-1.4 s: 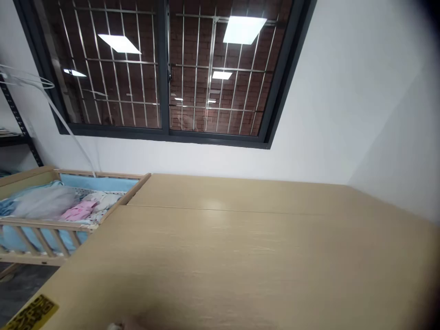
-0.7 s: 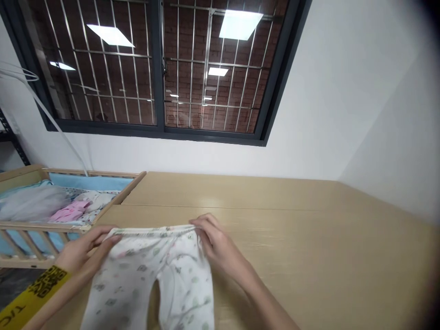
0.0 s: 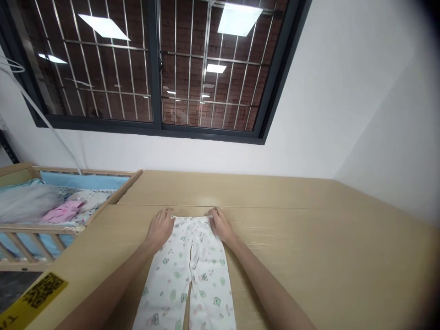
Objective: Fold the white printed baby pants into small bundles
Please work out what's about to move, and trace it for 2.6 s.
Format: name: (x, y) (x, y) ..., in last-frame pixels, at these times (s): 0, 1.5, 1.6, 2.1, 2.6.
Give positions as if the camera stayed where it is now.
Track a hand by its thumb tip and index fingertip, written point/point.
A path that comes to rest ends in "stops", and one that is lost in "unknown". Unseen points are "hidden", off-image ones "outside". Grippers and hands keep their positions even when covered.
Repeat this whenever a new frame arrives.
white printed baby pants: (189, 270) (191, 254) (191, 253) (192, 254) (207, 245)
right hand: (213, 219)/(208, 216) (213, 208)/(214, 208) (213, 207)/(214, 210) (214, 208)/(215, 209) (228, 207)/(227, 206)

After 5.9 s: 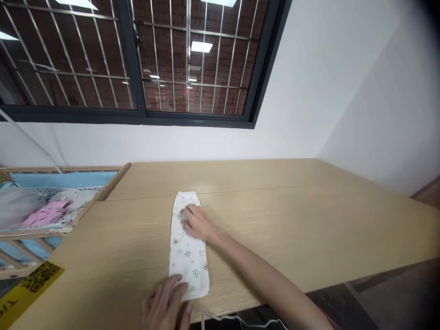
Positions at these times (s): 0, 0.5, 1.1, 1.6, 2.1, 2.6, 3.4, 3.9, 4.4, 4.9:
white printed baby pants: (188, 246) (188, 250) (189, 253) (190, 234) (188, 222) (189, 220) (188, 217) (188, 224) (190, 221) (187, 213)
right hand: (185, 221)/(182, 214) outside/(190, 293) (206, 300)/(197, 296) (203, 236)/(203, 230) (195, 201)/(197, 203) (195, 203)/(193, 200) (173, 234)/(166, 222) (180, 213)/(175, 201) (195, 208)/(192, 208) (199, 222)/(195, 219)

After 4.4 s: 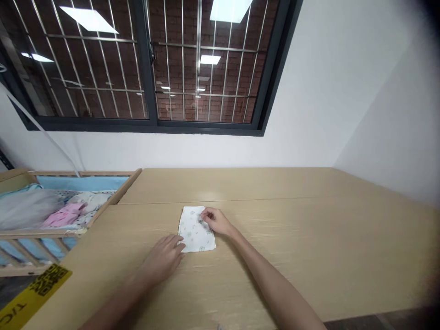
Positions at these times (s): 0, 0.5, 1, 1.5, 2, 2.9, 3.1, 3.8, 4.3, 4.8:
white printed baby pants: (196, 230) (194, 221) (194, 216) (191, 213) (192, 216) (196, 213) (196, 213) (195, 230) (192, 227) (189, 231)
left hand: (179, 251)/(184, 250) (184, 233)/(185, 233) (183, 213)/(181, 218) (192, 212)/(187, 201) (197, 223)/(186, 207) (185, 220)/(191, 212) (185, 217)/(188, 212) (186, 234)/(184, 228) (204, 261)/(202, 241) (206, 260)/(195, 240)
right hand: (201, 217)/(199, 216) (205, 231)/(201, 229) (205, 210)/(206, 214) (198, 216)/(197, 202) (195, 221)/(198, 207) (207, 217)/(200, 209) (205, 209)/(204, 204) (195, 212)/(199, 205) (178, 252)/(169, 235) (187, 233)/(181, 221)

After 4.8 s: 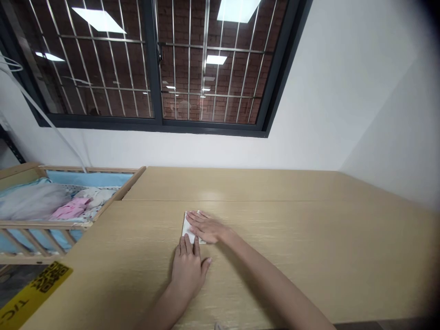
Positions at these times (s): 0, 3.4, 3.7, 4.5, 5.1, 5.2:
white printed baby pants: (191, 228) (128, 282) (177, 262) (197, 269) (196, 248) (197, 248)
right hand: (190, 231)/(183, 218) (162, 263)/(162, 259) (205, 212)/(198, 209) (218, 225)/(213, 226) (218, 211)/(211, 207) (218, 211)/(211, 208)

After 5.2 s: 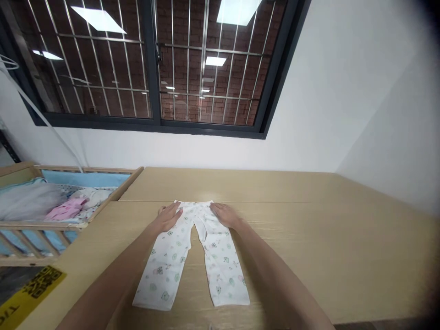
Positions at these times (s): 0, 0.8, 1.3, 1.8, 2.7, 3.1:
white printed baby pants: (193, 249) (190, 250) (203, 245) (183, 250) (173, 254) (183, 251)
left hand: (181, 209)/(180, 203) (251, 309)/(241, 299) (255, 294)/(251, 301) (166, 275)/(159, 294) (146, 287)/(146, 275) (175, 310)/(182, 292)
right hand: (215, 212)/(208, 209) (211, 203)/(213, 203) (222, 202)/(224, 200) (195, 194)/(197, 191) (186, 205)/(185, 202) (200, 215)/(197, 213)

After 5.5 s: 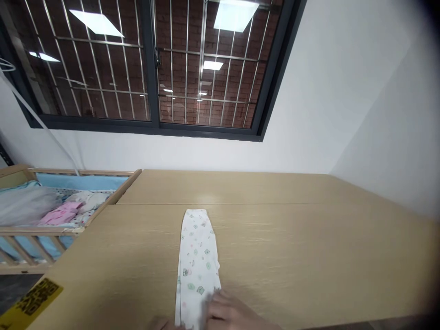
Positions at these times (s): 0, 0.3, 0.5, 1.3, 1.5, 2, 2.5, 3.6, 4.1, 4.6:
white printed baby pants: (197, 266) (198, 261) (198, 253) (198, 238) (198, 235) (199, 231) (198, 238) (198, 221) stops
right hand: outside (215, 294)/(203, 292) (213, 252)/(206, 246) (207, 211)/(207, 210) (199, 218)/(197, 207) (179, 259)/(170, 245) (191, 223)/(187, 212) (207, 221)/(203, 219) (207, 216)/(209, 206) (198, 225)/(197, 211)

